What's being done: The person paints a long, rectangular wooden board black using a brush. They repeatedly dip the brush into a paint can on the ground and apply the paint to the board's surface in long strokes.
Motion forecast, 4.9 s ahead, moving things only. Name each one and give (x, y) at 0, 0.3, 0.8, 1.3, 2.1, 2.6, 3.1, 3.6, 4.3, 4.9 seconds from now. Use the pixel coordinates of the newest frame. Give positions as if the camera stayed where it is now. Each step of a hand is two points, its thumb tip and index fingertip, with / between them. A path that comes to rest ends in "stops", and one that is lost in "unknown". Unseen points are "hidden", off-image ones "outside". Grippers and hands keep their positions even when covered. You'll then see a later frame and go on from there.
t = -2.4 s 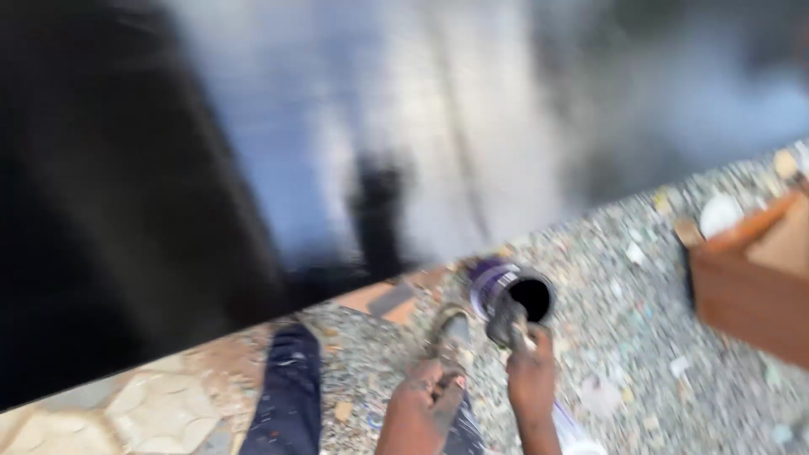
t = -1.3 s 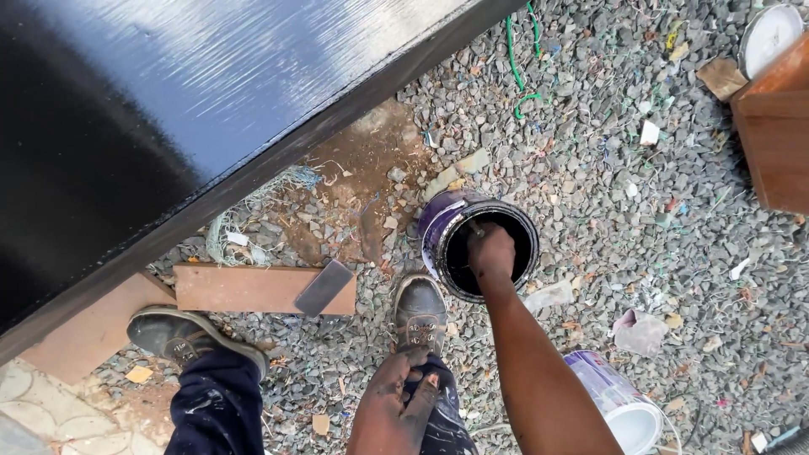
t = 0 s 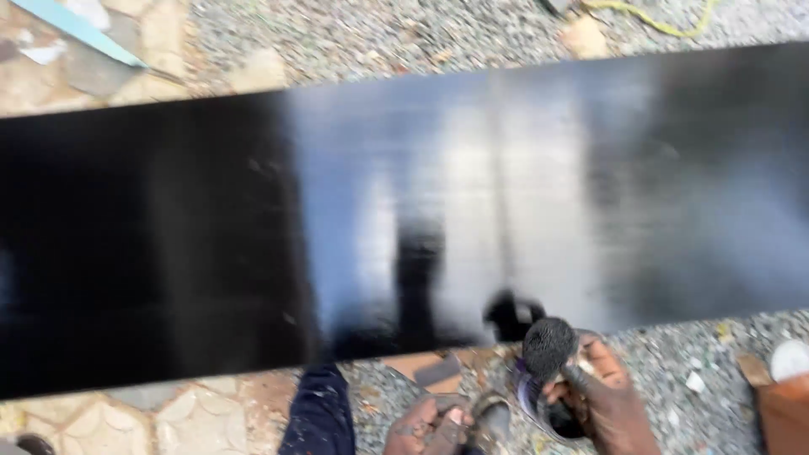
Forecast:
black paint-soaked sponge applicator: (551, 350) (359, 172) (310, 143) (302, 141) (414, 117) (492, 102) (77, 99) (334, 124) (724, 84) (347, 83)
left hand: (452, 409)/(462, 404) (285, 314)/(309, 313) (183, 227)/(211, 227) (188, 205)/(213, 206) (259, 181)/(278, 178) (344, 150)/(365, 151) (43, 176)/(71, 170) (220, 174)/(250, 175) (585, 158)/(595, 155) (312, 224)/(334, 219)
right hand: (560, 357)/(555, 349) (361, 178)/(373, 168) (331, 131)/(340, 127) (317, 144)/(325, 136) (406, 115)/(440, 102) (493, 89)/(504, 101) (85, 95)/(103, 100) (336, 135)/(347, 126) (725, 72)/(737, 84) (354, 78)/(369, 83)

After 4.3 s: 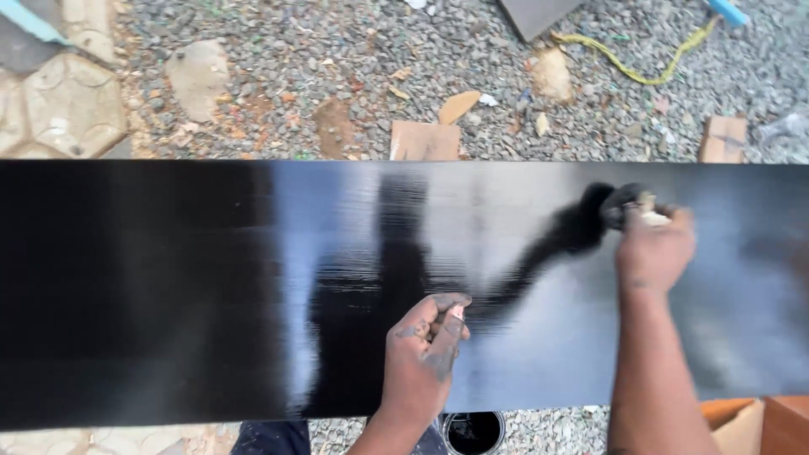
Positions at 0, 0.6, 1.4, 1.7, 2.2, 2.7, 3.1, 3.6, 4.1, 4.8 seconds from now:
black paint-soaked sponge applicator: (628, 207) (255, 178) outside outside outside outside outside outside outside outside
left hand: (454, 313)/(468, 305) (190, 352)/(217, 338) outside outside outside outside outside outside unknown
right hand: (629, 199)/(641, 208) (262, 175)/(277, 182) outside outside outside outside outside outside outside outside

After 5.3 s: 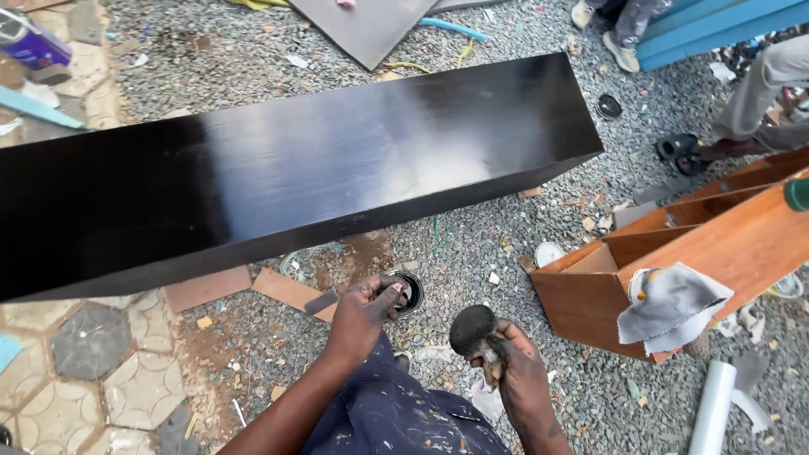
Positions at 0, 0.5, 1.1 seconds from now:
black paint-soaked sponge applicator: (474, 334) (465, 269) (498, 251)
left hand: (399, 289)/(405, 288) (379, 225)/(385, 224) (410, 257)/(414, 252)
right hand: (499, 332)/(485, 325) (477, 271)/(470, 253) (509, 247)/(498, 248)

